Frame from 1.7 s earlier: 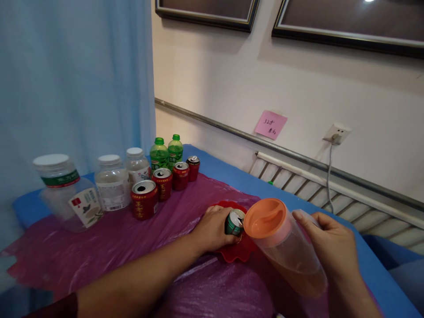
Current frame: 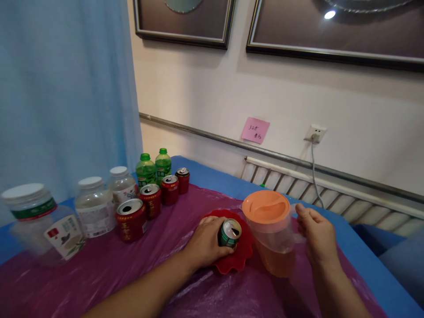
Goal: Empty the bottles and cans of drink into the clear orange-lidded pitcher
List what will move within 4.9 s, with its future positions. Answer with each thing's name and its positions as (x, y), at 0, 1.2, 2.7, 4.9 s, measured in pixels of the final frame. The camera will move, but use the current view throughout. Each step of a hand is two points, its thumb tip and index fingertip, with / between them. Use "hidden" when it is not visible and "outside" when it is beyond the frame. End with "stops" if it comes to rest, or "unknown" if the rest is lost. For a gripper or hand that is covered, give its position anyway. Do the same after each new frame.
green drink can: (229, 234) (224, 234) (221, 220) (328, 223)
clear pitcher with orange lid: (272, 232) (284, 230) (290, 230) (290, 230)
left hand: (232, 254)/(232, 226) (227, 252)/(235, 223) (231, 230)/(227, 206) (230, 235)/(236, 224)
right hand: (297, 205)/(303, 224) (321, 208)/(315, 211) (338, 202)/(347, 198) (336, 223)/(353, 227)

